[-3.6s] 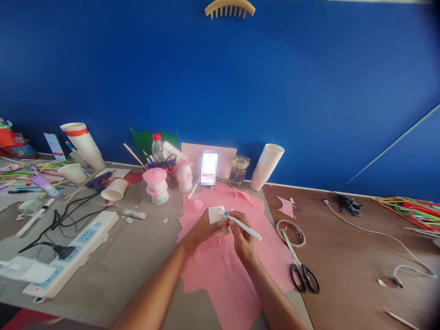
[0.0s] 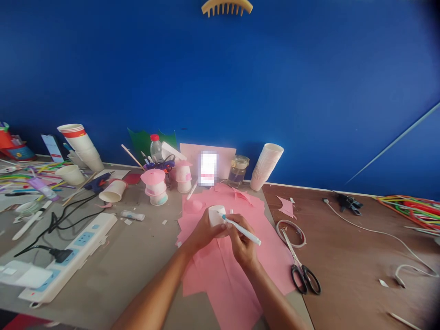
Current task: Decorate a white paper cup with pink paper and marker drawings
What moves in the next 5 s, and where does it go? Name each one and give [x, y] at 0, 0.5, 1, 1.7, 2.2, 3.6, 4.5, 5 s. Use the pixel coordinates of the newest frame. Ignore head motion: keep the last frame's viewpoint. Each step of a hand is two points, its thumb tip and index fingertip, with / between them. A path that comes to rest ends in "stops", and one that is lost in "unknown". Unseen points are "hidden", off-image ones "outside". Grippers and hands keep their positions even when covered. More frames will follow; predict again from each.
white marker with blue band: [241, 230] [241, 229] [244, 227] [247, 224] [249, 225] [242, 229] [248, 223] [249, 224]
right hand: [230, 223]/[225, 221] [230, 222]/[225, 220] [233, 220]/[228, 218] [236, 217]/[232, 215] [238, 219]/[234, 218] [230, 224]/[225, 222] [238, 217]/[233, 217] [238, 218]/[234, 217]

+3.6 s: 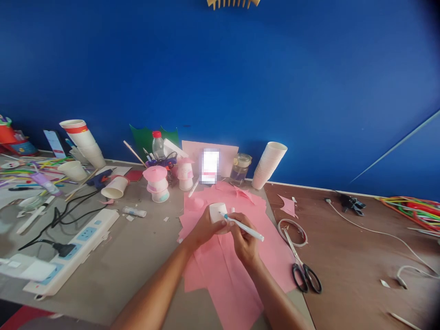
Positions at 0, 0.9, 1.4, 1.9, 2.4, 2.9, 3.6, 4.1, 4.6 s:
white marker with blue band: [244, 227] [251, 221] [252, 222] [243, 229] [249, 223] [249, 224] [248, 224] [256, 222] [247, 223]
right hand: [232, 221]/[227, 220] [240, 215]/[235, 215] [240, 216]/[236, 215] [231, 222]/[227, 219] [238, 217]/[233, 215] [238, 218]/[234, 215] [237, 218]/[232, 216] [247, 214]/[243, 207] [240, 214]/[237, 207]

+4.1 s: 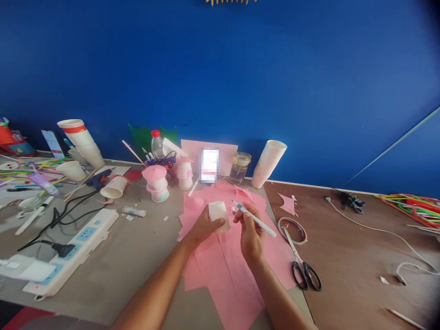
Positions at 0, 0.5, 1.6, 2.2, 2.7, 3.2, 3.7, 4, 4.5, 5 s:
white marker with blue band: [256, 220] [247, 221] [245, 223] [243, 225] [242, 227] [240, 227] [240, 227] [239, 227] [236, 231] [235, 230]
right hand: [246, 213]/[242, 206] [239, 212]/[237, 205] [237, 216]/[232, 212] [236, 217]/[230, 212] [234, 218]/[228, 215] [233, 219]/[227, 216] [233, 220]/[227, 216] [232, 220]/[226, 216] [229, 223]/[222, 219] [228, 223]/[222, 218]

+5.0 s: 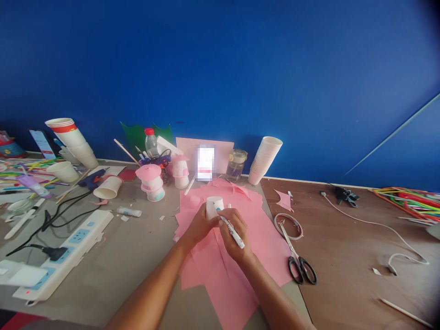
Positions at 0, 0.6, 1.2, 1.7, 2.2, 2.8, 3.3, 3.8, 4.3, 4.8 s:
white marker with blue band: [231, 228] [232, 229] [233, 228] [235, 226] [238, 223] [239, 222] [237, 226] [231, 229] [232, 228] [234, 226]
right hand: [223, 221]/[217, 216] [226, 221]/[219, 218] [225, 219]/[218, 217] [228, 217]/[222, 214] [230, 216]/[225, 212] [231, 215]/[227, 211] [229, 218]/[224, 215] [224, 222]/[218, 218] [225, 221]/[218, 218] [227, 219]/[221, 216]

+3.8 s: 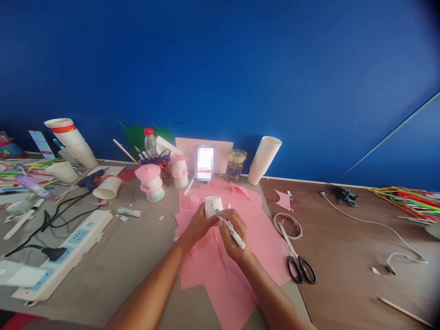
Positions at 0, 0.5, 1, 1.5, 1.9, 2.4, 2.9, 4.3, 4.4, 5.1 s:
white marker with blue band: [230, 229] [231, 228] [233, 226] [239, 221] [236, 226] [234, 227] [239, 222] [246, 215] [246, 215] [234, 223]
left hand: [224, 214]/[217, 208] [223, 216]/[216, 207] [222, 213]/[217, 207] [221, 212]/[219, 205] [223, 214]/[218, 208] [223, 215]/[217, 207] [221, 214]/[218, 206] [218, 212]/[218, 205] [217, 211]/[219, 204] [215, 209]/[218, 205]
right hand: [223, 222]/[217, 218] [224, 220]/[217, 218] [226, 219]/[220, 216] [231, 214]/[226, 212] [229, 218]/[222, 216] [226, 219]/[221, 216] [231, 214]/[226, 212] [241, 208]/[238, 198] [240, 208]/[237, 199] [228, 218]/[225, 207]

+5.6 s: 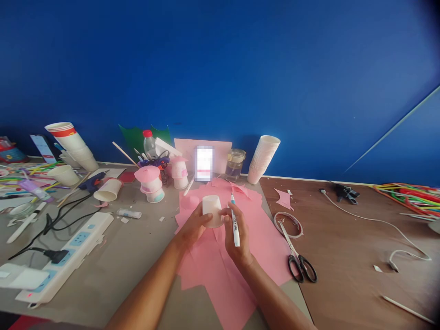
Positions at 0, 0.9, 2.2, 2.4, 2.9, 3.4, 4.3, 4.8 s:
white marker with blue band: [234, 220] [229, 232] [228, 233] [229, 232] [229, 232] [230, 232] [234, 229] [237, 225]
left hand: [215, 213]/[217, 203] [224, 219]/[216, 207] [224, 219]/[217, 208] [224, 219]/[217, 207] [223, 218]/[217, 206] stops
right hand: [228, 218]/[227, 205] [223, 224]/[217, 215] [222, 224]/[218, 216] [222, 224]/[218, 216] [223, 224]/[219, 216] [223, 225]/[218, 217] [226, 220]/[222, 214] [230, 217]/[225, 212]

